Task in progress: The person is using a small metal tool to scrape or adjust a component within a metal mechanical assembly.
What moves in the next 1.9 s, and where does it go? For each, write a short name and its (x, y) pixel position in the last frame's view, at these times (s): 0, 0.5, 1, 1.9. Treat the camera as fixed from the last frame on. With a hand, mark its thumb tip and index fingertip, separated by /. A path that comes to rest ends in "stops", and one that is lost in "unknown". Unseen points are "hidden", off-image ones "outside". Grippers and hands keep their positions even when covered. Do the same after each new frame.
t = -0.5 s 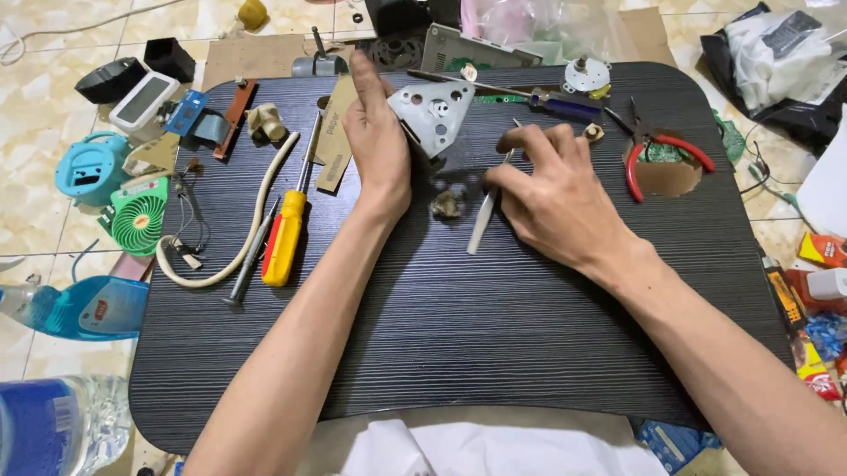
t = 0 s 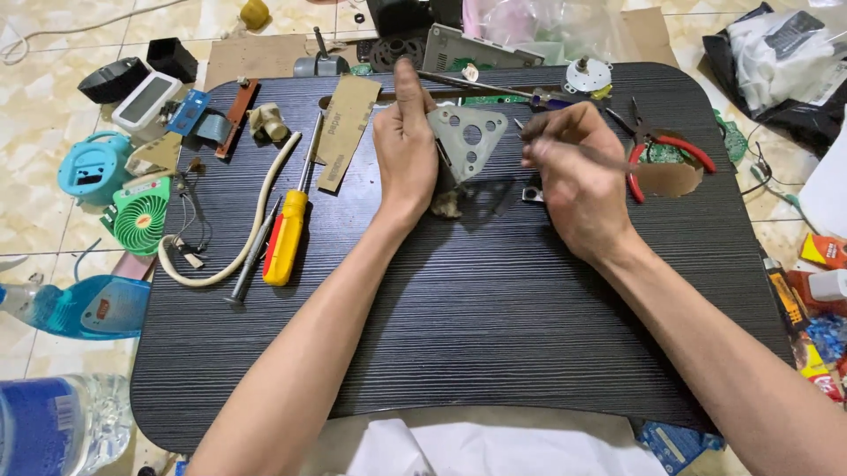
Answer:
slim metal tweezers: (576, 149) (566, 130) (522, 171) (527, 158)
left hand: (408, 80)/(435, 136) (423, 81)/(421, 148) stops
right hand: (542, 155)/(548, 137) (578, 88)/(538, 110) (484, 164)/(480, 143) (484, 150)/(482, 136)

